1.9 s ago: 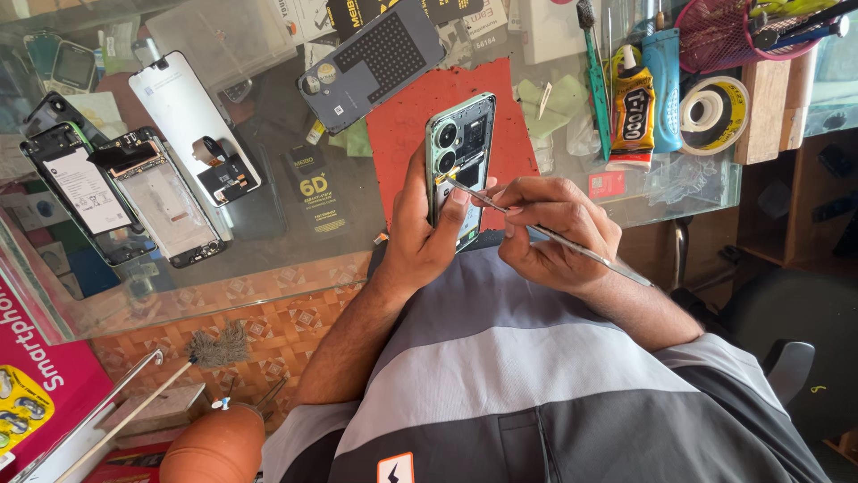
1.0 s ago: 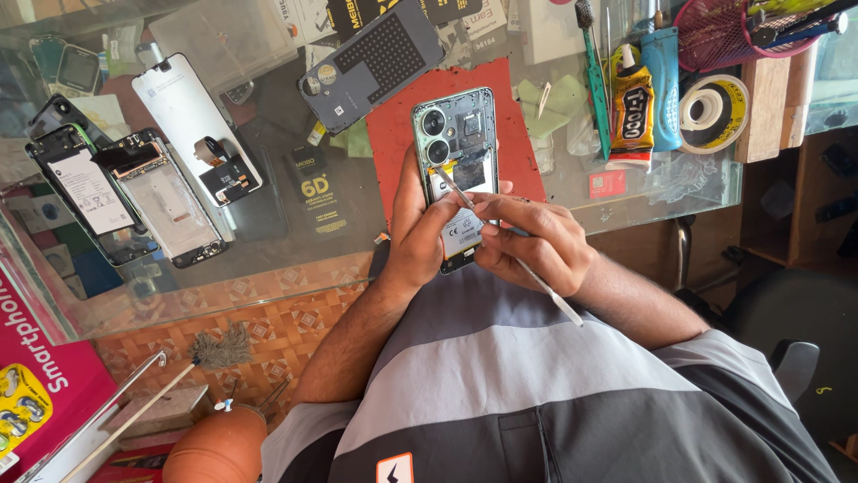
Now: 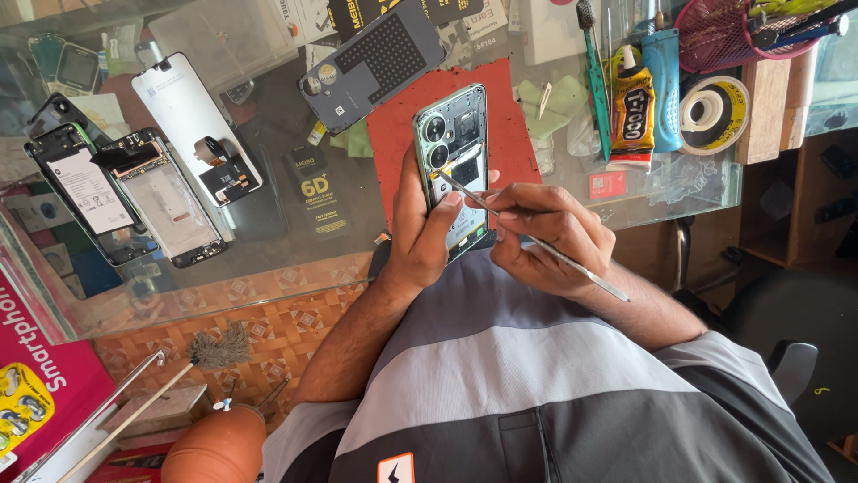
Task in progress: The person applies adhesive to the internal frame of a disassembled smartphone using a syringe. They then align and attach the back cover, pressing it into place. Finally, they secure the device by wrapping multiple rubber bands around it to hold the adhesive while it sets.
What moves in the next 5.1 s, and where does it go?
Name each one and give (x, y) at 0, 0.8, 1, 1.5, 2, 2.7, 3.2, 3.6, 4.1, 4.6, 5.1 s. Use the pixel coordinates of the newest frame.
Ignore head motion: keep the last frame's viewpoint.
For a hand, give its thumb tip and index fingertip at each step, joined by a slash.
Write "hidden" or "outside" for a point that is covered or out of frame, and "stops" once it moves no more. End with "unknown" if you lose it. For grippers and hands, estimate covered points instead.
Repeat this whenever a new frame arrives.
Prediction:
opened smartphone with exposed battery and two camera lenses: (454, 172) (451, 171) (452, 170) (452, 168) (446, 160) (443, 153) (442, 149) (449, 152) (464, 149) stops
thin metal pry tool: (534, 237) (517, 238) (500, 241) (493, 234) hidden hidden (562, 58) stops
yellow T-7000 glue tube: (631, 115) (631, 115) (631, 115) (631, 115) (631, 115) (631, 115) (631, 115) (631, 115) (631, 115) (630, 89) (531, 178)
small white glue cap: (627, 56) (627, 56) (627, 56) (627, 56) (627, 56) (627, 56) (627, 56) (627, 56) (627, 56) (624, 56) (489, 184)
left hand: (451, 197)/(445, 131) (448, 193)/(437, 125) (443, 197)/(432, 123) (433, 184)/(435, 131) (457, 177)/(435, 122) (420, 156)/(432, 133) (436, 174)/(430, 144) (425, 211)/(358, 145) (459, 190)/(444, 140) (411, 187)/(364, 121) (465, 230)/(443, 187)
right hand: (496, 213)/(513, 210) (488, 215)/(502, 215) (478, 224)/(492, 227) (472, 227)/(490, 224) (556, 163)/(551, 148) (576, 95)/(597, 44) (465, 205)/(465, 111) (486, 191)/(442, 114) (647, 81)/(658, 55) (624, 112)/(664, 81) (555, 200)/(538, 184)

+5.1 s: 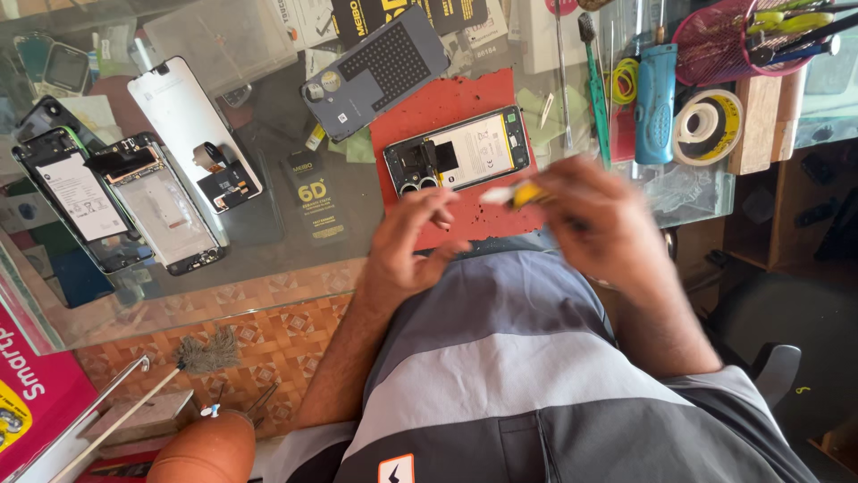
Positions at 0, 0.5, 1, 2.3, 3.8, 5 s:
yellow T-7000 glue tube: (547, 196) (501, 252) (465, 241) (363, 149) (455, 138) (512, 186)
small white glue cap: (495, 196) (440, 252) hidden hidden hidden hidden
left hand: (466, 239)/(445, 197) (449, 260)/(449, 246) (428, 238)/(425, 256) (342, 190)/(369, 205) (354, 192)/(377, 212) (359, 191)/(379, 213)
right hand: (553, 210)/(538, 195) (514, 275)/(478, 239) (480, 256)/(455, 228) (429, 153)/(391, 128) (509, 134)/(481, 105) (555, 185)/(533, 160)

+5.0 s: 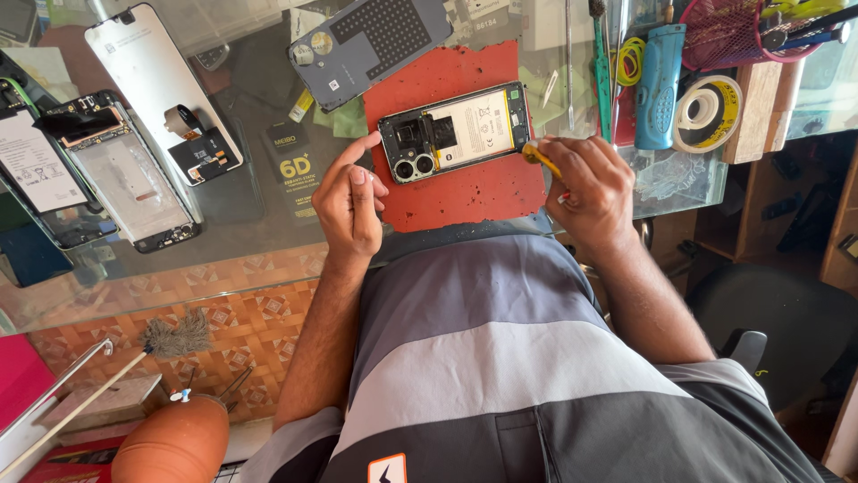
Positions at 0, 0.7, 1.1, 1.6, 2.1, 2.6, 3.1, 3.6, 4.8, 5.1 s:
yellow T-7000 glue tube: (547, 166) (471, 185) (414, 189) (412, 147) (440, 131) (447, 131) (492, 151) (482, 199) (469, 145) (423, 145)
left hand: (356, 167)/(376, 192) (356, 168)/(375, 192) (354, 169)/(375, 191) (353, 168)/(374, 192) (354, 167)/(374, 191) (353, 163)/(372, 164) (417, 182)/(393, 170) (404, 187)/(397, 178) (308, 188)/(314, 204) (325, 161)/(339, 174)
right hand: (564, 170)/(545, 142) (494, 185)/(459, 161) (435, 184)/(400, 167) (436, 153)/(399, 127) (465, 137)/(432, 109) (462, 131)/(437, 106) (473, 153)/(464, 139) (472, 187)/(463, 170) (454, 147)/(447, 125) (444, 148)/(407, 125)

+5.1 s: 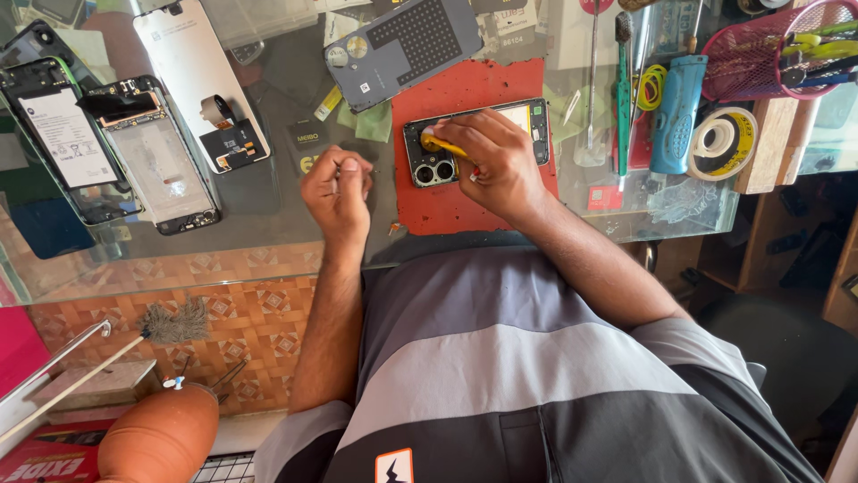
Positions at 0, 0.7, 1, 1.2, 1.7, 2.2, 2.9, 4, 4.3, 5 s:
yellow T-7000 glue tube: (449, 148) (438, 146) (445, 160) (450, 166) (504, 170) (521, 196) (576, 192) (578, 223) stops
small white glue cap: hidden hidden hidden hidden hidden hidden (404, 244) (473, 256) stops
left hand: (352, 157)/(363, 170) (370, 153)/(377, 146) (368, 154)/(378, 147) (370, 149)/(378, 147) (441, 202)/(434, 192) (448, 217)/(438, 213) (436, 222)/(427, 226) (472, 258)/(475, 214) stops
right hand: (469, 152)/(436, 127) (461, 153)/(432, 125) (463, 166)/(432, 142) (466, 172)/(438, 149) (489, 175)/(477, 166) (501, 195)/(498, 180) (551, 192)/(549, 177) (554, 224)/(552, 206) stops

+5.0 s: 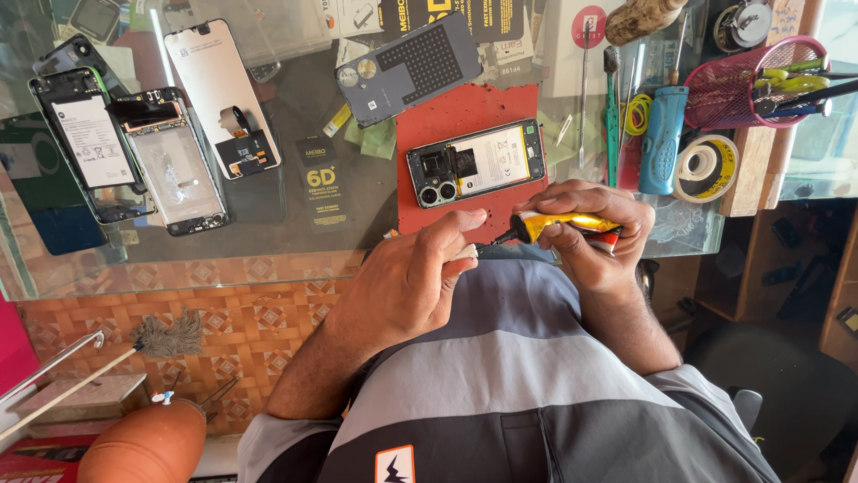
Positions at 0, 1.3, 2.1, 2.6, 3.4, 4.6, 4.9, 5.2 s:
yellow T-7000 glue tube: (568, 224) (573, 235) (571, 234) (571, 235) (700, 171) (573, 169) (569, 185) (536, 172)
small white glue cap: (466, 252) (472, 258) (469, 258) (468, 259) hidden (375, 154) stops
left hand: (470, 255)/(472, 211) (470, 267)/(470, 227) (472, 265)/(467, 230) (469, 266)/(466, 231) (415, 222)/(406, 189) (377, 157)/(371, 140) (378, 156)/(371, 139) (378, 156)/(370, 128)
right hand: (546, 223)/(544, 209) (545, 232)/(551, 214) (541, 232)/(547, 214) (541, 232)/(546, 216) (677, 152)/(698, 141) (584, 172)/(569, 147) (580, 185)/(564, 161) (540, 171)/(523, 150)

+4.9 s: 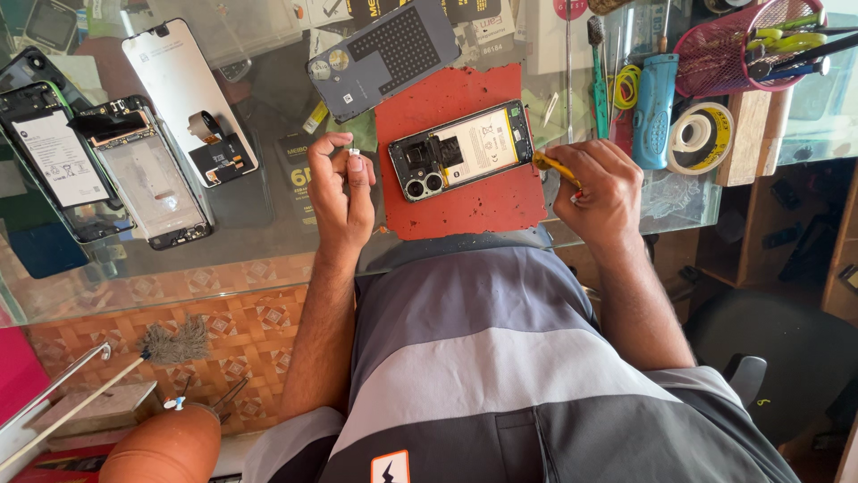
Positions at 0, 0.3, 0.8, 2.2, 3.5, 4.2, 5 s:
yellow T-7000 glue tube: (559, 170) (523, 161) (423, 164) (461, 161) (411, 230) (448, 224) (448, 225)
small white glue cap: (354, 153) (353, 152) (351, 151) (358, 151) hidden (493, 218) (495, 219)
left hand: (358, 156)/(350, 138) (357, 155)/(347, 127) (354, 151)/(344, 125) (362, 152)/(353, 127) (419, 209)/(469, 190) (462, 212)/(438, 212) (459, 197)/(434, 216)
right hand: (571, 170)/(552, 147) (527, 159)/(507, 140) (450, 166)/(411, 145) (475, 161)/(445, 141) (486, 236)/(446, 215) (499, 223)/(491, 207) (498, 223)/(489, 207)

